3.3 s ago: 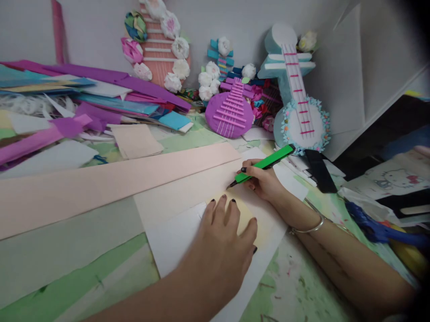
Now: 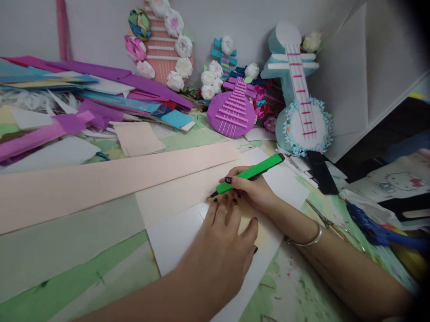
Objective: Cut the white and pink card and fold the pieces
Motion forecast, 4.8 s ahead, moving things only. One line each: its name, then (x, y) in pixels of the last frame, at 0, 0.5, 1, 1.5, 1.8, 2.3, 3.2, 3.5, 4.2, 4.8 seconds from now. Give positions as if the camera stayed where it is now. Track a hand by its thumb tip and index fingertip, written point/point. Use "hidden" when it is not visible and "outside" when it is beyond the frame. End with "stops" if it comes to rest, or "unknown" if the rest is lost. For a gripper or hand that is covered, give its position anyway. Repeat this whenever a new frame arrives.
green utility knife: (249, 174) (248, 174) (251, 172) (254, 171) (255, 170) (257, 168) (262, 166) (261, 166) (265, 164) (267, 163)
right hand: (225, 178)/(227, 184) (224, 180)/(227, 186) (227, 178)/(232, 184) (231, 176)/(236, 182) (233, 175)/(238, 181) (235, 174)/(239, 179) (242, 172)/(246, 176) (242, 172)/(245, 176) (246, 170)/(248, 174) (249, 169)/(251, 171)

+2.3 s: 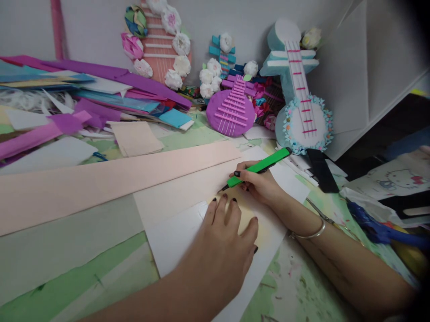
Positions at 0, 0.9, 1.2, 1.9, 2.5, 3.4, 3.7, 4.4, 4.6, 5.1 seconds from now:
green utility knife: (257, 167) (262, 165) (261, 165) (265, 163) (267, 162) (273, 157) (275, 158) (243, 178) (243, 179) (246, 176)
pale yellow paper square: (244, 220) (244, 220) (244, 220) (244, 220) (244, 220) (235, 258) (242, 299) stops
left hand: (254, 244)/(253, 219) (254, 245)/(254, 218) (254, 245)/(254, 218) (255, 246)/(255, 219) (255, 246)/(255, 219) (249, 298)/(239, 261) (280, 282)/(263, 224) (258, 316)/(271, 241) (261, 320)/(271, 241) (274, 320)/(268, 238)
right hand: (235, 173)/(239, 179) (241, 171)/(245, 175) (242, 171)/(244, 175) (245, 169)/(248, 173) (249, 168)/(251, 170) (265, 146)/(251, 149) (265, 150)/(254, 142) (235, 182)/(226, 162) (235, 181)/(225, 164) (237, 175)/(232, 159)

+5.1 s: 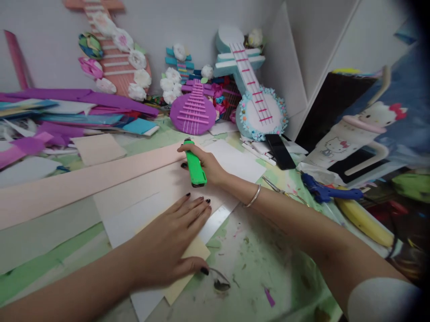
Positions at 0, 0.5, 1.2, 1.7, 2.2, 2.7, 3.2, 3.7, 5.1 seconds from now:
green utility knife: (194, 164) (216, 181) (214, 182) (230, 191) (228, 190) (229, 189) (235, 181) (226, 185) (229, 177)
left hand: (209, 267)/(214, 211) (209, 265)/(215, 212) (204, 267)/(215, 212) (200, 274)/(215, 215) (202, 270)/(216, 212) (200, 269)/(217, 213) (197, 268)/(211, 206) (193, 259)/(206, 202) (189, 247)/(191, 189)
right hand: (185, 164)/(179, 151) (209, 186)/(210, 171) (207, 187)/(207, 171) (220, 208)/(221, 182) (218, 206)/(218, 181) (219, 204)/(218, 181) (220, 192)/(224, 171) (216, 190)/(220, 176) (218, 176)/(224, 168)

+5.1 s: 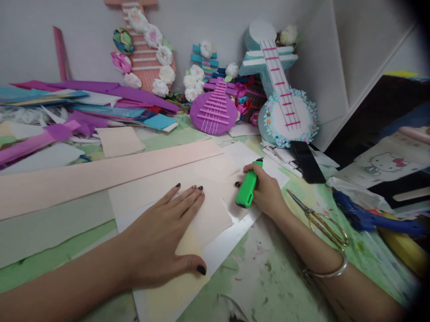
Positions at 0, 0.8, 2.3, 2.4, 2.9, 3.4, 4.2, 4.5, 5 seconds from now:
green utility knife: (249, 185) (251, 184) (248, 202) (244, 207) stops
long pale pink paper sheet: (109, 182) (109, 182) (122, 191) (123, 192) (131, 199) (129, 198) (123, 194) stops
left hand: (202, 264)/(208, 195) (209, 248)/(207, 205) (197, 141)/(189, 144) (193, 142)/(185, 145) (187, 145)/(179, 146) (203, 142)/(195, 145) (189, 139)/(180, 141) (201, 140)/(190, 142) (196, 139)/(188, 141)
right hand: (237, 183)/(243, 175) (240, 183)/(245, 173) (234, 205)/(234, 186) (231, 212)/(229, 193) stops

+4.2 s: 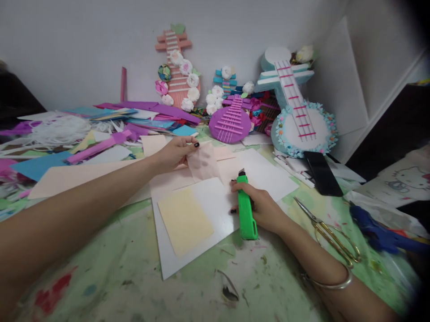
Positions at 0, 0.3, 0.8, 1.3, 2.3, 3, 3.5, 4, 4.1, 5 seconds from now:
green utility knife: (246, 207) (246, 207) (246, 207) (252, 197) (262, 187) (261, 187) (264, 185) (262, 185) (261, 185) (262, 194)
long pale pink paper sheet: (155, 183) (155, 182) (155, 181) (152, 178) (151, 170) (154, 173) (149, 163) (144, 163) (144, 164) (154, 174)
left hand: (205, 145)/(198, 146) (214, 146)/(206, 147) (211, 145)/(205, 147) (203, 160)/(196, 153) (200, 152)/(206, 142) (207, 163)/(202, 159) (203, 147)/(200, 140) (199, 146)/(195, 138) (200, 143)/(195, 136) (203, 160)/(197, 155)
right hand: (232, 209)/(233, 194) (233, 210)/(233, 193) (232, 209)/(232, 193) (239, 198)/(242, 184) (252, 183)/(257, 175) (249, 184)/(257, 176) (253, 183)/(258, 175) (251, 183)/(257, 175) (251, 184)/(256, 175) (254, 197)/(253, 184)

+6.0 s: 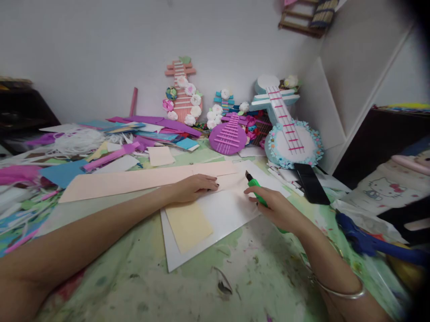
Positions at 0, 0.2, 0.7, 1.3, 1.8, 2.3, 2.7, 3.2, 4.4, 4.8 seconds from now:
green utility knife: (263, 199) (267, 200) (275, 193) (290, 179) (280, 196) (250, 190) (250, 189) (246, 184) (248, 184) (262, 207)
left hand: (210, 190)/(219, 192) (208, 191)/(219, 192) (207, 192)/(220, 192) (210, 194)/(221, 191) (209, 192)/(218, 187) (205, 184)/(214, 185) (209, 188)/(219, 189) (206, 187)/(218, 190) (201, 173)/(203, 169) (198, 173)/(201, 169)
right hand: (259, 203)/(245, 195) (261, 203)/(249, 196) (275, 188)/(273, 174) (295, 167)/(287, 175) (268, 179)/(272, 182) (261, 198)/(252, 191) (264, 195)/(251, 186) (259, 185)/(245, 180) (261, 187)/(247, 182) (273, 213)/(253, 199)

